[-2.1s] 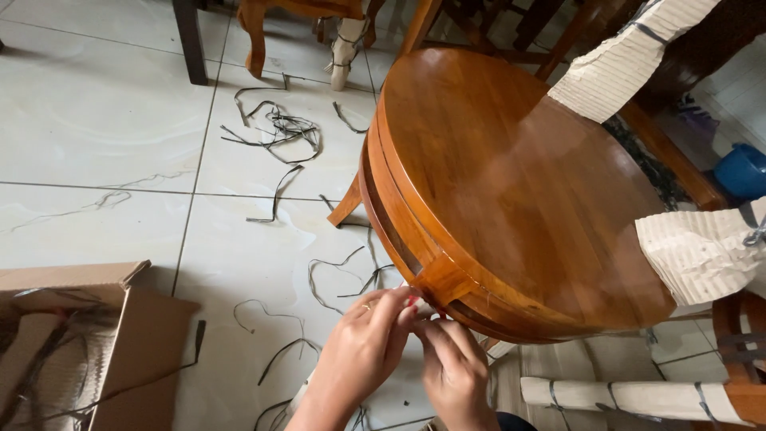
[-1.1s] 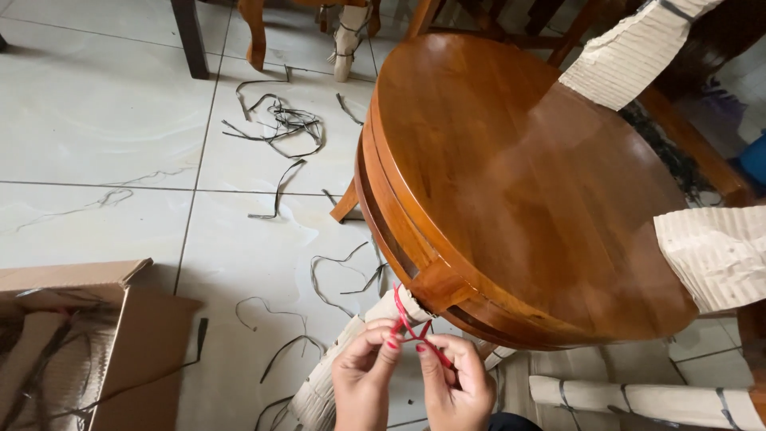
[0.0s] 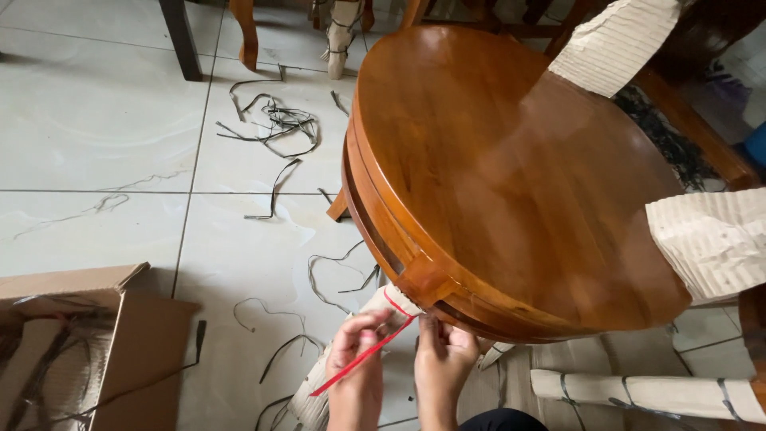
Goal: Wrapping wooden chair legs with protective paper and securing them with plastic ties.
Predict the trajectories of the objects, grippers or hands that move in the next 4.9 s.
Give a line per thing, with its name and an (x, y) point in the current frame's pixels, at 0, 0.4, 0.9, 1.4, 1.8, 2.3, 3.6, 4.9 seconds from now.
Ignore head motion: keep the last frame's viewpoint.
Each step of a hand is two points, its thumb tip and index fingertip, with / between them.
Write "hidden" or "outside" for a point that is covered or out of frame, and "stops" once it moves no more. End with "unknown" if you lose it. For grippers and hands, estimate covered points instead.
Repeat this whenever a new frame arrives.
red plastic tie: (401, 323) (401, 335) (402, 330) (420, 329) (429, 333) (409, 333) (407, 318) (412, 317)
left hand: (377, 338)/(381, 329) (397, 327)/(409, 339) (402, 319)/(407, 324) (406, 321)/(411, 318) (413, 333)/(417, 320) (406, 331)/(416, 323) (407, 370)/(414, 314) (404, 327)/(403, 321)
right hand: (427, 316)/(425, 322) (427, 321)/(429, 316) (437, 337)/(434, 346) (438, 337)/(435, 333) (419, 354)/(414, 349) (428, 350)/(423, 329) (425, 329)/(420, 326) (420, 339)/(417, 329)

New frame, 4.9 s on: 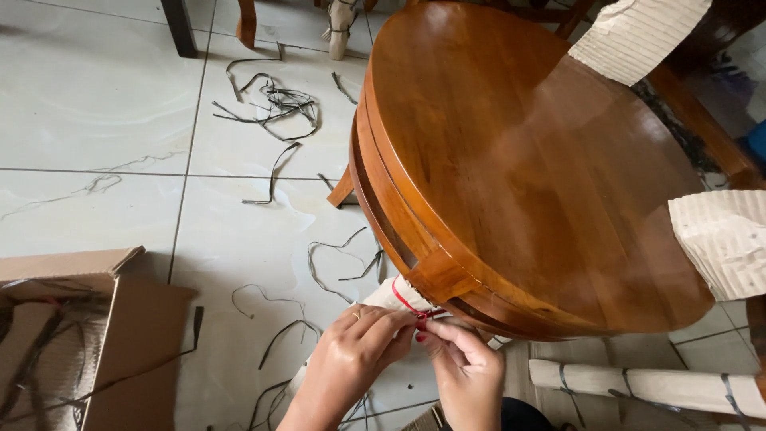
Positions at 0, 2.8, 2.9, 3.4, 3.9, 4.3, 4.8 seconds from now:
black plastic tie: hidden (373, 351) (399, 368) (391, 358) (367, 321) (364, 317) (354, 316)
left hand: (409, 324)/(409, 317) outside outside/(383, 427) (368, 342)/(375, 353) (387, 336)/(362, 320) (349, 312)/(362, 300) (307, 302)/(316, 297)
right hand: (424, 335)/(422, 324) (379, 372)/(381, 372) (403, 369)/(404, 371) (416, 364)/(413, 372) (460, 334)/(463, 329) (409, 317)/(423, 288) (404, 323)/(401, 312)

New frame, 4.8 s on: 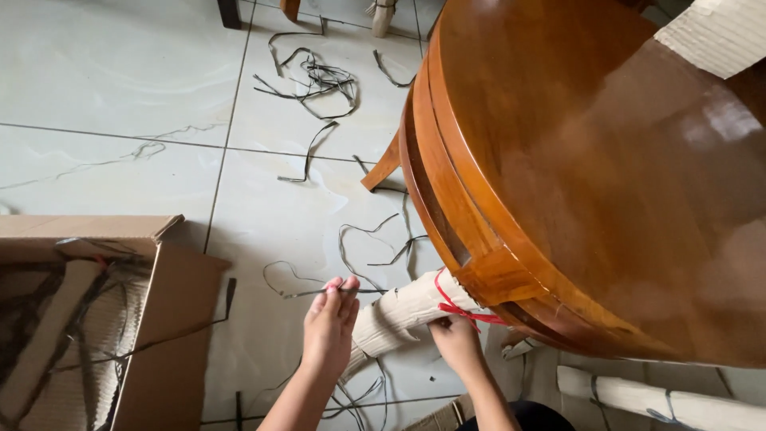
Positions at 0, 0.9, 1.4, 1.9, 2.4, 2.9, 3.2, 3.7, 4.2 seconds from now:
black plastic tie: (378, 306) (394, 314) (394, 317) (405, 327) (402, 326) (398, 328) (399, 324) (396, 316) (403, 324)
left hand: (333, 289)/(342, 283) (416, 342)/(430, 334) (414, 342)/(409, 356) (404, 331)/(405, 337) (385, 324)/(384, 318) (374, 339)/(382, 339) (340, 311)/(343, 313) (403, 323)/(386, 341) (402, 328)/(405, 342)
right hand: (428, 319)/(426, 307) (429, 368)/(427, 368) (430, 351)/(423, 348) (427, 346)/(415, 342) (427, 352)/(412, 345) (425, 350)/(417, 349) (442, 334)/(435, 334) (445, 315)/(438, 303) (426, 349)/(421, 352)

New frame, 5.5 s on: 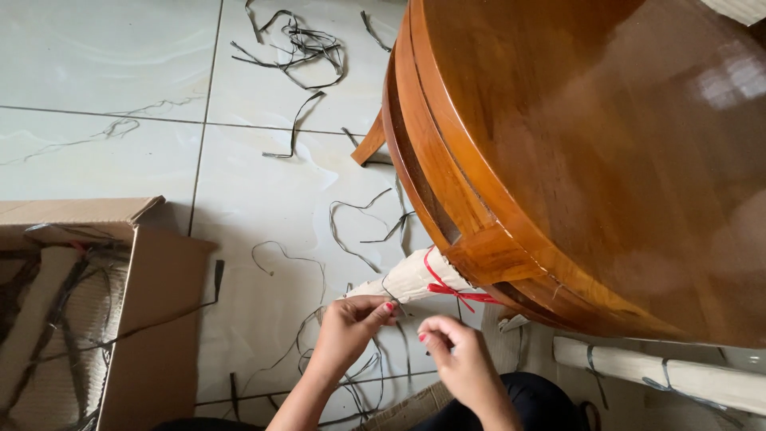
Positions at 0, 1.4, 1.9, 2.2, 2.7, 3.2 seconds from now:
left hand: (392, 305)/(398, 307) (398, 309)/(396, 302) (397, 312)/(380, 289) (393, 313)/(377, 289) (375, 318)/(377, 289) (391, 315)/(375, 284)
right hand: (426, 333)/(422, 334) (415, 321)/(417, 310) (409, 312)/(408, 308) (404, 312)/(401, 304) (402, 315)/(398, 303) (408, 313)/(401, 308)

